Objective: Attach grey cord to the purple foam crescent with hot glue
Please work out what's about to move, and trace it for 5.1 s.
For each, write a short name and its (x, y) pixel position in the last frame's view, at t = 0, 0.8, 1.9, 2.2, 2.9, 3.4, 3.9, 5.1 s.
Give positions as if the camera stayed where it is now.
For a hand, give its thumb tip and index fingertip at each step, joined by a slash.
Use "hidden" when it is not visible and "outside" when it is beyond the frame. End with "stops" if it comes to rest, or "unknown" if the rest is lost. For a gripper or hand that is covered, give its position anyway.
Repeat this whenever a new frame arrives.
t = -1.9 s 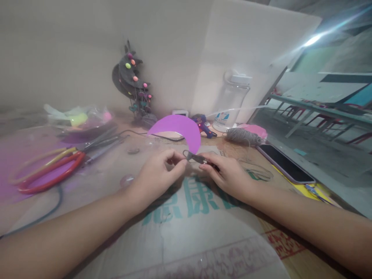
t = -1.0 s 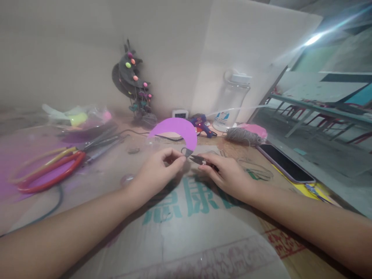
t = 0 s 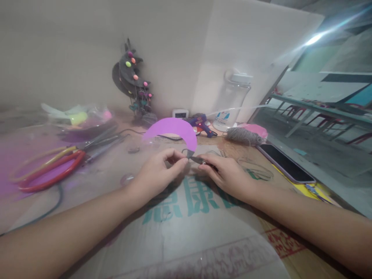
purple foam crescent: (176, 126) (182, 124) (183, 123) (181, 124) (185, 123) (202, 137) (206, 131) (197, 136)
small metal snips: (202, 161) (203, 162) (203, 162) (202, 162) (204, 160) (221, 147) (221, 144) (221, 147)
grey cord: (188, 153) (189, 155) (190, 156) (189, 156) (190, 154) (193, 169) (194, 161) (199, 171)
left hand: (186, 160)/(185, 167) (186, 161)/(186, 167) (184, 162)/(185, 166) (184, 163)/(183, 167) (185, 161)/(186, 165) (189, 167)/(190, 171) (191, 166)/(195, 160) (194, 175)/(194, 182)
right hand: (200, 166)/(195, 163) (200, 166)/(195, 161) (200, 168)/(194, 162) (200, 167)/(194, 162) (202, 165)/(198, 160) (210, 148)/(214, 156) (210, 148)/(216, 158) (208, 151)/(215, 161)

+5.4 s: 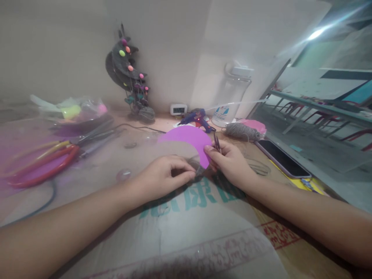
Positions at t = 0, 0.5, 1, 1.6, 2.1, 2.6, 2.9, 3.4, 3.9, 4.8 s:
purple foam crescent: (192, 136) (191, 136) (178, 121) (177, 122) (171, 125) (166, 129) (167, 128) (168, 130) (175, 125) (170, 131)
small metal snips: (217, 143) (214, 145) (203, 156) stops
grey cord: (197, 169) (198, 167) (187, 148) (187, 149) stops
left hand: (195, 175)/(194, 182) (196, 175)/(196, 180) (186, 155)/(183, 162) (187, 156)/(185, 165) stops
right hand: (205, 146)/(211, 155) (202, 148)/(208, 159) (202, 160)/(197, 153) (200, 160)/(196, 154) (200, 160)/(196, 154) (199, 160)/(193, 155) (200, 160)/(194, 155) (199, 160)/(195, 156) (199, 162)/(195, 154) (199, 161)/(195, 157)

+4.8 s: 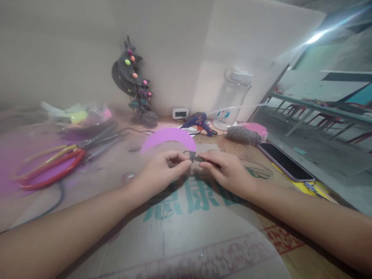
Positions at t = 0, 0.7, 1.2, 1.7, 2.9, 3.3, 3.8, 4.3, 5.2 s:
purple foam crescent: (173, 135) (172, 131) (170, 130) (175, 129) (176, 129) (172, 132) (171, 132) (178, 129) (172, 130)

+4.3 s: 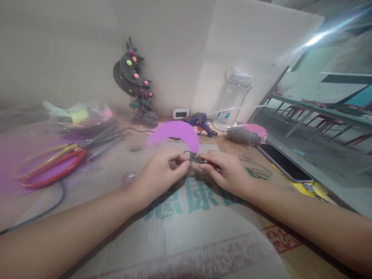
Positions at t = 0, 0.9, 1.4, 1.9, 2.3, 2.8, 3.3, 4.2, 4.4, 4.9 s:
purple foam crescent: (179, 129) (173, 130) (170, 134) (176, 131) (174, 130) (174, 129) (181, 127) (211, 130) (211, 130) (207, 131)
small metal snips: (203, 161) (203, 160) (203, 161) (204, 161) (203, 161) (204, 162) (205, 159) (219, 150) (220, 149) (218, 154)
left hand: (186, 163)/(187, 170) (187, 162)/(187, 169) (186, 164)/(187, 170) (187, 161)/(185, 170) (187, 165)/(187, 171) (187, 165)/(186, 169) (187, 162)/(187, 169) (188, 159)/(190, 162) (189, 158)/(193, 159) (191, 159)/(190, 168)
right hand: (202, 166)/(197, 160) (202, 165)/(197, 159) (201, 164)/(195, 161) (201, 167)/(196, 159) (201, 167)/(196, 160) (201, 166)/(197, 161) (204, 164)/(200, 157) (208, 151)/(213, 159) (208, 151)/(214, 161) (206, 155)/(212, 166)

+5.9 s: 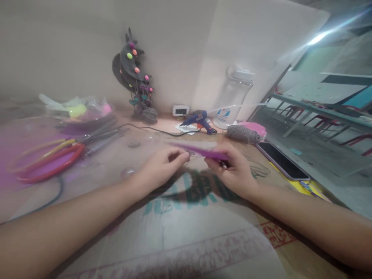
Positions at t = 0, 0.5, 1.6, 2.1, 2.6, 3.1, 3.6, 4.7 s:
purple foam crescent: (202, 152) (181, 195) (189, 195) (189, 194) (188, 207) (181, 210) (179, 214) (176, 216)
small metal snips: (223, 164) (209, 195) (225, 163) (216, 151) (209, 160) (207, 157) (201, 167) (200, 168)
grey cord: (190, 155) (188, 153) (192, 160) (189, 164) (193, 170) (193, 170) (193, 176) (191, 178)
left hand: (189, 154)/(187, 165) (185, 148)/(183, 159) (187, 152)/(183, 162) (186, 150)/(183, 163) (190, 155)/(185, 168) (191, 156)/(184, 168) (193, 164)/(185, 174) (195, 165)/(186, 176)
right hand: (209, 160)/(210, 158) (208, 181)/(201, 179) (212, 162)/(213, 168) (206, 154)/(204, 153) (198, 164)/(200, 170) (202, 163)/(198, 159) (204, 170)/(196, 160) (202, 170)/(196, 163)

